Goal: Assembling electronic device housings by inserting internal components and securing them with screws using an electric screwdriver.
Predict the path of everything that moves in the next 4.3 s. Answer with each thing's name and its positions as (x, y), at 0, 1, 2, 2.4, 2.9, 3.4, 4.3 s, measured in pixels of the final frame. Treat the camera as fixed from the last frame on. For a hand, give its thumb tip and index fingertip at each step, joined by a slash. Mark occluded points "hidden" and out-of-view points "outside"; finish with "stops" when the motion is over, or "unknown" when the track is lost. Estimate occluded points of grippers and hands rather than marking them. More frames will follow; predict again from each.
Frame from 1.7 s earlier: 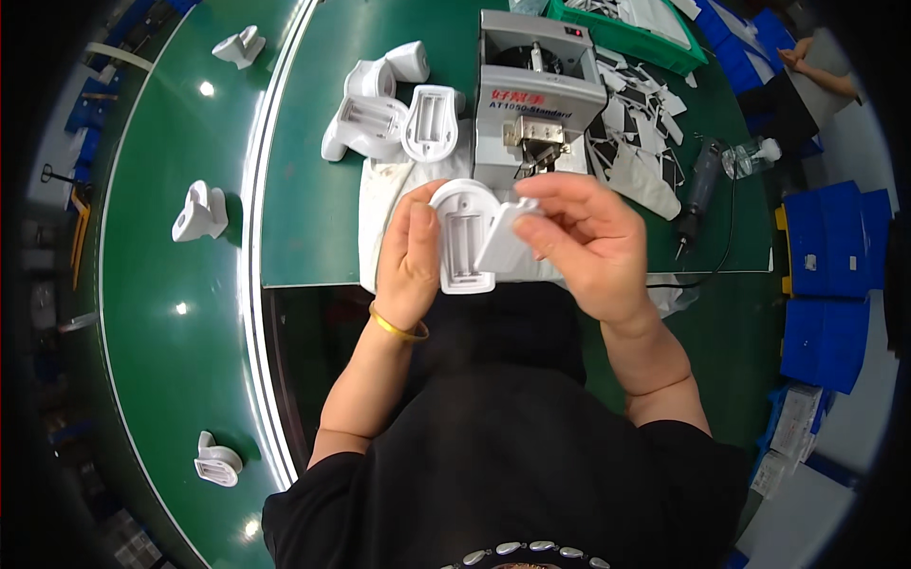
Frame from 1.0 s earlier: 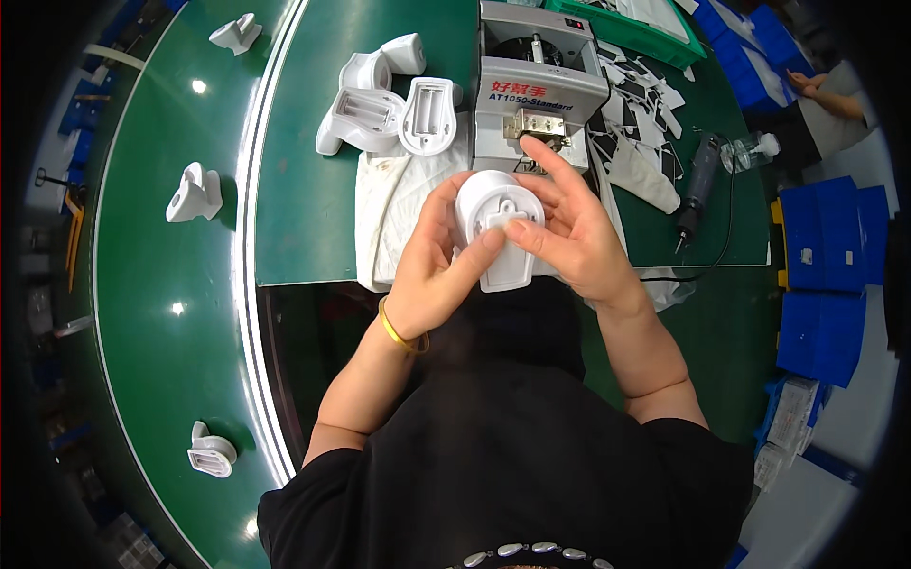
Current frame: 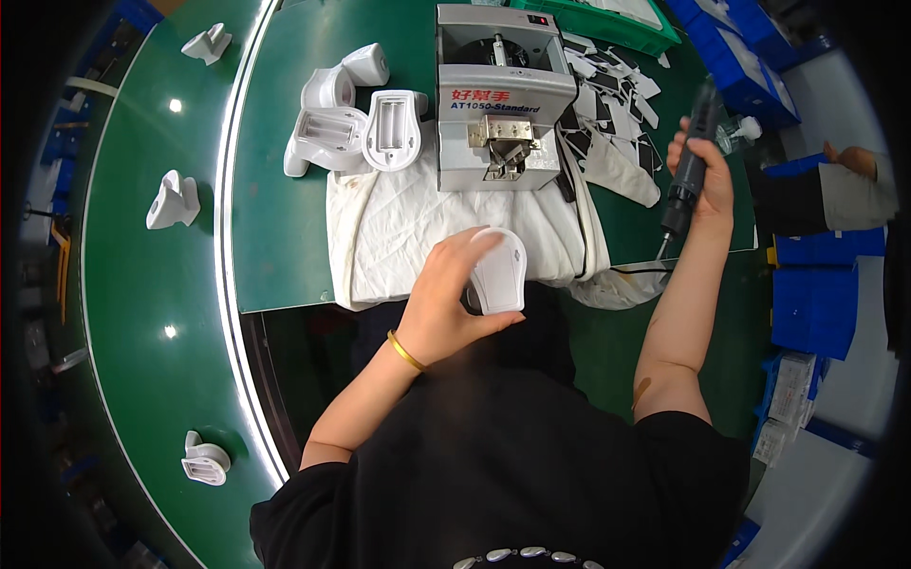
white plastic housing: (497, 269) (492, 265) (485, 279) (486, 283) (480, 282) (204, 238) (150, 187)
white plastic housing: (205, 459) (205, 459) (205, 459) (205, 459) (205, 459) (205, 459) (184, 388)
dark gray electric screwdriver: (690, 164) (621, 59) (601, 257) (603, 251) (713, 162) (680, 169) (674, 167)
left hand: (511, 318)/(497, 234) (507, 307)/(526, 257) (503, 308)/(521, 262) (504, 309)/(520, 263) (495, 311)/(531, 299) (228, 259)/(201, 245) (203, 400)/(164, 368)
right hand: (692, 141)/(684, 123) (551, 66)/(578, 8) (511, 229)/(543, 166) (514, 227)/(553, 156) (693, 115)/(713, 107) (674, 141)/(679, 147) (576, 96)/(597, 83)

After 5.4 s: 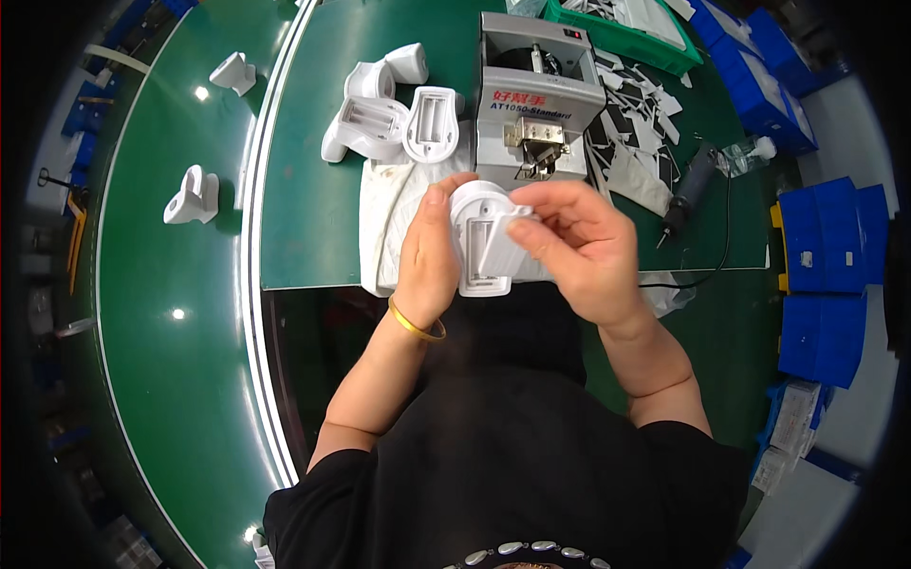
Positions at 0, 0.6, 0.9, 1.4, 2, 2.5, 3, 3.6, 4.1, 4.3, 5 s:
white plastic housing: (483, 238) (495, 254) (522, 247) (548, 243) (534, 266) (530, 256) (527, 249) (523, 233) (517, 228) (513, 226) (511, 219)
dark gray electric screwdriver: (689, 189) (689, 189) (689, 189) (688, 190) (712, 159) (660, 46) (624, 26) (684, 145) (669, 140) (659, 143) (638, 127)
white battery cover: (505, 245) (496, 269) (511, 270) (512, 261) (521, 283) (531, 281) (532, 277) (532, 268) (531, 263) stops
left hand: (432, 187)/(472, 180) (458, 214)/(475, 184) (510, 256)/(494, 180) (524, 296)/(505, 204) (528, 312)/(540, 253) (528, 307)/(551, 254) (529, 303)/(552, 251) (526, 299)/(548, 238) (523, 292)/(543, 233) stops
right hand: (515, 230)/(515, 196) (507, 245)/(533, 154) (522, 246)/(542, 153) (669, 156)/(698, 148) (727, 148)/(724, 114) (611, 42)/(648, 0) (557, 49)/outside (607, 138)/(632, 87) (574, 140)/(603, 89) (563, 144)/(595, 91) (545, 137)/(573, 94)

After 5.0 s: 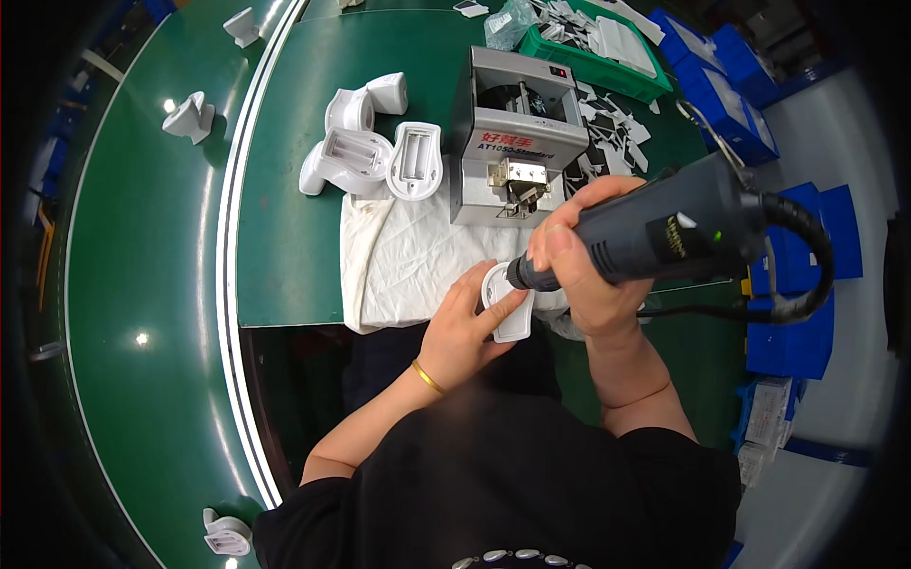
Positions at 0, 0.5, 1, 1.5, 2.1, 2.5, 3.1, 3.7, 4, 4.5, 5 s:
white plastic housing: (507, 300) (509, 312) (300, 294) (182, 214) stops
white plastic housing: (226, 533) (226, 533) (226, 533) (226, 533) (223, 432) (539, 335) (514, 324) (518, 315) (520, 320) (515, 326) (526, 330)
dark gray electric screwdriver: (641, 230) (691, 198) (660, 223) (665, 235) (676, 238) stops
white battery cover: hidden hidden hidden hidden hidden hidden hidden (628, 207) (545, 325) (520, 340) (524, 351)
left hand: (502, 340)/(527, 290) (497, 338)/(533, 324) (296, 308)/(267, 284) (186, 368)/(152, 368) (193, 423)/(178, 385) (516, 375)/(487, 270) (532, 366)/(508, 266) (525, 363)/(505, 264) (532, 372)/(514, 271) (526, 372)/(509, 276) (513, 340)/(489, 263)
right hand: (549, 232)/(580, 188) (668, 173)/(683, 164) (657, 200)/(659, 198) (660, 196)/(677, 184) (579, 236)/(593, 219) (528, 367)/(542, 284) (566, 168)/(573, 158) (628, 205)/(632, 187) (552, 312)/(560, 282) (536, 317)/(541, 281) (530, 335)/(551, 254)

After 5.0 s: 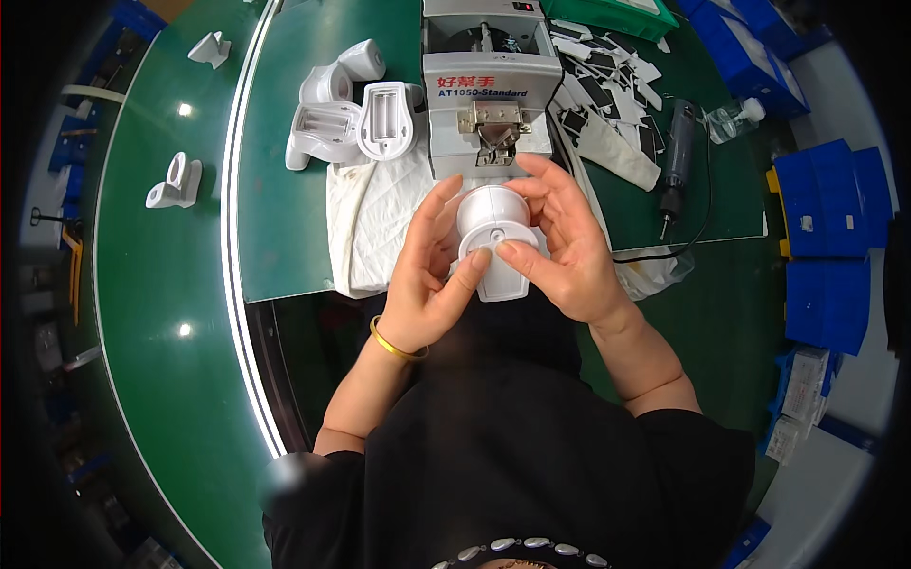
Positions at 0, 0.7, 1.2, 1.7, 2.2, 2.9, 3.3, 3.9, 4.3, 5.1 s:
white plastic housing: (497, 243) (499, 250) (497, 248) (497, 255) (488, 259) (487, 262) (490, 263) (464, 265) (223, 238) (165, 253)
dark gray electric screwdriver: (678, 159) (678, 157) (642, 48) outside (402, 235) (314, 318) (304, 313) (707, 136) (681, 153) (682, 155)
white battery cover: (501, 272) (500, 258) (502, 261) (506, 270) (504, 270) (508, 271) (512, 273) (488, 256) hidden hidden
left hand: (488, 259)/(453, 176) (517, 298)/(470, 192) (509, 296)/(515, 230) (512, 298)/(520, 238) (509, 291)/(516, 239) (512, 291)/(515, 240) (515, 292)/(517, 242) (478, 292)/(495, 276) (243, 254)/(213, 245) (324, 160)/(293, 108)
right hand: (505, 252)/(521, 160) (664, 143)/(690, 142) (648, 56)/(665, 1) (482, 9)/outside (541, 156)/(572, 79) (510, 192)/(539, 127) (504, 192)/(531, 126) (682, 107)/(699, 105) (677, 130)/(679, 124) (644, 111)/(657, 87)

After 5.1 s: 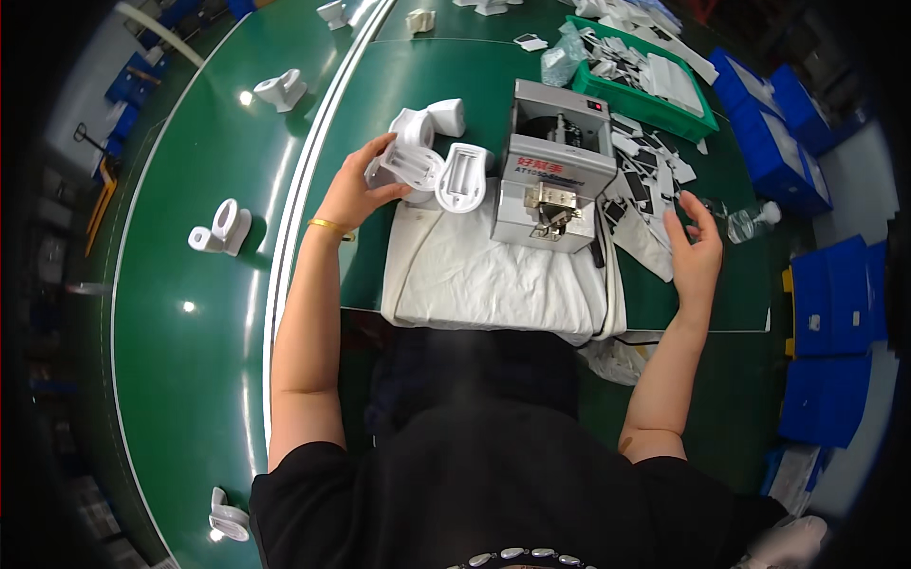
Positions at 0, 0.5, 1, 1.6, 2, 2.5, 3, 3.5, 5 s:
white plastic housing: (406, 169) (501, 280) (551, 314) (545, 303) (543, 308) (539, 303) (545, 297) (536, 314) (515, 314)
dark gray electric screwdriver: (705, 225) (705, 225) (705, 225) (705, 225) (705, 225) (705, 225) (705, 225) (689, 235) (600, 267)
white battery cover: hidden hidden (639, 190) (557, 315) (540, 327) (530, 334) (533, 316) (531, 330) (532, 334)
left hand: (401, 193)/(389, 138) (492, 313)/(446, 277) (546, 373)/(531, 257) (552, 369)/(527, 249) (552, 371)/(529, 253) (529, 320)/(508, 236) (545, 354)/(528, 256) (526, 357)/(548, 302) (528, 352)/(554, 310)
right hand: (672, 215)/(687, 196) (547, 283)/(546, 245) (637, 198)/(640, 181) (578, 296)/(577, 272) (557, 308)/(554, 285) (542, 309)/(565, 244) (673, 233)/(698, 213) (709, 208)/(703, 181) (556, 261)/(593, 221)

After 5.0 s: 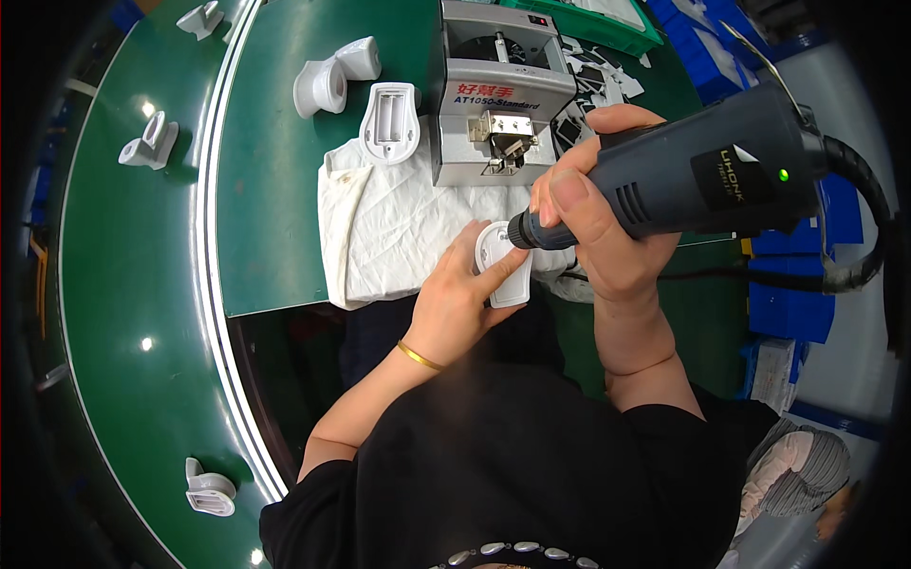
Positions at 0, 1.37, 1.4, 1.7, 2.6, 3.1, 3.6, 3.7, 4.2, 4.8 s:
white plastic housing: (503, 263) (500, 283) (498, 281) (384, 320) (142, 247) stops
white plastic housing: (209, 489) (209, 489) (209, 489) (209, 489) (183, 438) (615, 217) (560, 235) (552, 233) (532, 233) (531, 239)
dark gray electric screwdriver: (676, 174) (683, 133) (674, 137) (655, 168) (662, 167) stops
white battery cover: hidden hidden hidden hidden hidden hidden (566, 130) (570, 131) (556, 223) (507, 254)
left hand: (505, 301)/(527, 248) (494, 302)/(532, 285) (491, 304)/(526, 290) (410, 282)/(416, 250) (165, 436)/(149, 428) (494, 286)/(469, 175) (528, 293)/(470, 166) (525, 290)/(464, 163) (522, 289)/(482, 184) (528, 292)/(486, 187)
right hand: (547, 186)/(582, 131) (652, 108)/(670, 100) (646, 113)/(668, 110) (645, 143)/(649, 141) (630, 127)/(647, 99) (520, 272)/(560, 168) (569, 144)/(569, 121) (572, 138)/(573, 116) (579, 203)/(573, 171) (521, 230)/(515, 188)

